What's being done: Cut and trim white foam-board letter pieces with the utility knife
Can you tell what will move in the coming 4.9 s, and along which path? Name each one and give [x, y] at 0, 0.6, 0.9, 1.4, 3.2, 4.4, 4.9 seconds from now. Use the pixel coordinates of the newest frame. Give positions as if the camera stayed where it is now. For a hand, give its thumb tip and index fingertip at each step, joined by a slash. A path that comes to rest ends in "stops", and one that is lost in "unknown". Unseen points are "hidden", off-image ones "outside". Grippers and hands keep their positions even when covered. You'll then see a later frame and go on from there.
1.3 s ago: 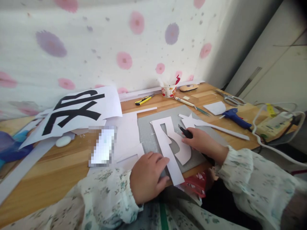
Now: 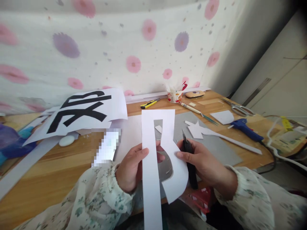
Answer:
white foam-board letter piece: [161, 160] [161, 161] [160, 160] [149, 164] [161, 175] stops
black utility knife: [190, 160] [190, 160] [190, 160] [181, 163] [186, 163] [183, 175] [183, 176]
left hand: [151, 148]/[159, 143] [150, 152]/[160, 143] [143, 148]/[161, 147] [154, 154]/[158, 147] unknown
right hand: [175, 154]/[178, 151] [176, 158]/[179, 155] [175, 157]/[179, 153] [166, 164]/[170, 159] [170, 165]/[172, 163] [174, 186]/[167, 167] [172, 188]/[176, 173]

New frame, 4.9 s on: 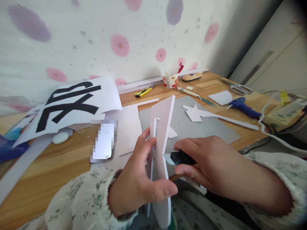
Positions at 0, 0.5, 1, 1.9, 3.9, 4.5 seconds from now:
white foam-board letter piece: [162, 160] [162, 160] [160, 159] [163, 162] [182, 149] [182, 148]
black utility knife: [183, 158] [186, 159] [183, 155] [187, 155] [204, 129] [205, 129]
left hand: [181, 189]/[172, 140] [182, 187]/[172, 140] [183, 184]/[173, 140] [167, 152]/[163, 139] [88, 144]/[101, 143] [93, 139]/[102, 137]
right hand: [172, 171]/[176, 157] [176, 172]/[176, 158] [172, 168]/[178, 153] [174, 161]/[167, 137] [190, 131]/[186, 131] [188, 129]/[188, 128]

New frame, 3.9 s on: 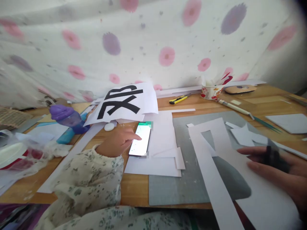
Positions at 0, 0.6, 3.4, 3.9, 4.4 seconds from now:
white foam-board letter piece: [230, 172] [233, 172] hidden [201, 172] [199, 169]
black utility knife: [273, 158] [280, 160] [231, 174] hidden hidden
right hand: [248, 155]/[239, 153] [248, 153]/[246, 151] [237, 185]/[233, 192] unknown

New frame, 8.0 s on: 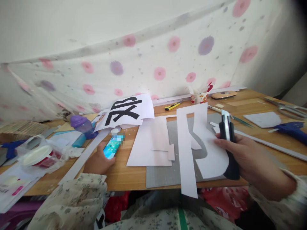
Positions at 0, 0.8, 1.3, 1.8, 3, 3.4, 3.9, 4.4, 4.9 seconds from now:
white foam-board letter piece: [199, 146] [192, 135] [189, 141] [188, 143] [187, 147] stops
black utility knife: [229, 144] [223, 131] [218, 139] [211, 144] [215, 137] [217, 134] [216, 136] [218, 135] [221, 132]
left hand: [114, 154]/[104, 144] [147, 143]/[145, 136] [184, 142]/[183, 147] [175, 136]/[186, 141] [186, 158]/[186, 148] stops
right hand: [209, 141]/[213, 138] [208, 129]/[210, 127] [203, 135]/[206, 136] [198, 142]/[203, 144] [214, 142]/[210, 128] [217, 139]/[214, 126] [217, 140]/[213, 128] [216, 140]/[214, 127] [219, 136]/[217, 124]

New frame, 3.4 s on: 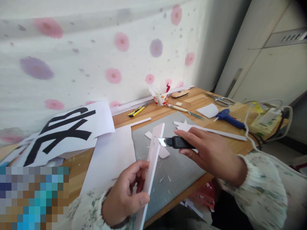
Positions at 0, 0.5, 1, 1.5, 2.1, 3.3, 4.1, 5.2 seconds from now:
white foam-board letter piece: [151, 169] [151, 170] [149, 169] [150, 170] [149, 169] [151, 170] [151, 171] [152, 158]
black utility knife: [179, 143] [179, 145] [180, 144] [183, 139] [179, 144] [182, 141] [184, 137] [171, 166]
left hand: [150, 197]/[153, 168] [152, 194]/[155, 169] [151, 192]/[152, 167] [150, 195]/[153, 169] [149, 191]/[152, 167] [150, 195]/[152, 169] [150, 195]/[153, 169] [154, 159]/[149, 144]
right hand: [180, 150]/[175, 133] [180, 151]/[175, 135] [179, 151]/[175, 135] [182, 145]/[178, 130] [181, 152]/[176, 133] [181, 150]/[176, 133] [183, 145]/[179, 129] [156, 180]/[164, 177]

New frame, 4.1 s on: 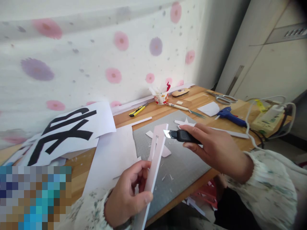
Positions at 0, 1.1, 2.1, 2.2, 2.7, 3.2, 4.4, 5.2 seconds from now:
white foam-board letter piece: [153, 170] [153, 157] [151, 162] [151, 163] [153, 163] [151, 182] [154, 162] [149, 150]
black utility knife: [185, 136] [172, 165] [181, 167] [180, 167] [185, 166] [186, 176] [192, 162] [181, 154]
left hand: [152, 194]/[154, 168] [155, 158]/[150, 143] [133, 146]/[138, 151] [133, 148]/[134, 156] [118, 144]/[123, 155] [126, 144]/[126, 144] unknown
right hand: [184, 144]/[180, 128] [157, 179]/[165, 176] [165, 175]/[173, 172] [165, 177]/[173, 174] [170, 174]/[181, 173] [173, 193]/[184, 189] [177, 172]/[181, 167] [165, 160]/[170, 157]

